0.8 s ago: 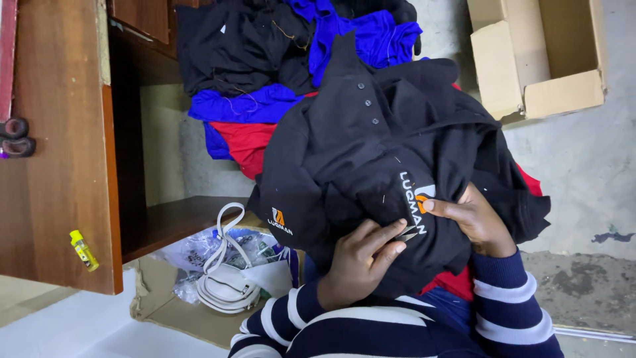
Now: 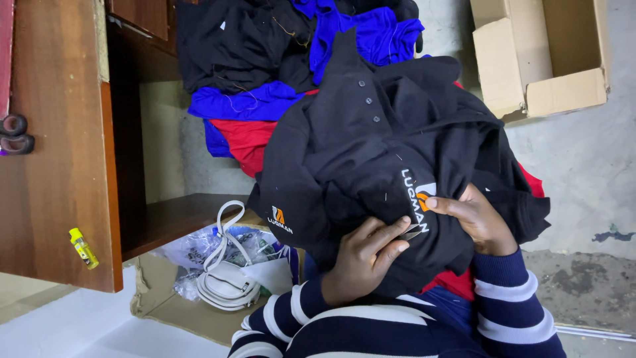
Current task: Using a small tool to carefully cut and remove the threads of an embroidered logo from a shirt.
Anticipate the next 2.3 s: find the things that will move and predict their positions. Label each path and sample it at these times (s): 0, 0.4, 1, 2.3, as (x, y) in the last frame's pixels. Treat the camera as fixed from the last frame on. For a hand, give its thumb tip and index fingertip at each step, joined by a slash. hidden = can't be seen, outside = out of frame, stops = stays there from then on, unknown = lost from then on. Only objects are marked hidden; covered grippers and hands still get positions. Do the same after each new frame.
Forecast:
small metal thread snips: (406, 234) (408, 231) (406, 227) (390, 219)
left hand: (406, 249)/(408, 225) (407, 246)/(410, 224) (404, 240)/(407, 222) (407, 226)/(402, 185)
right hand: (426, 206)/(422, 193) (426, 204)/(420, 192) (428, 208)/(424, 183) (444, 227)/(444, 195)

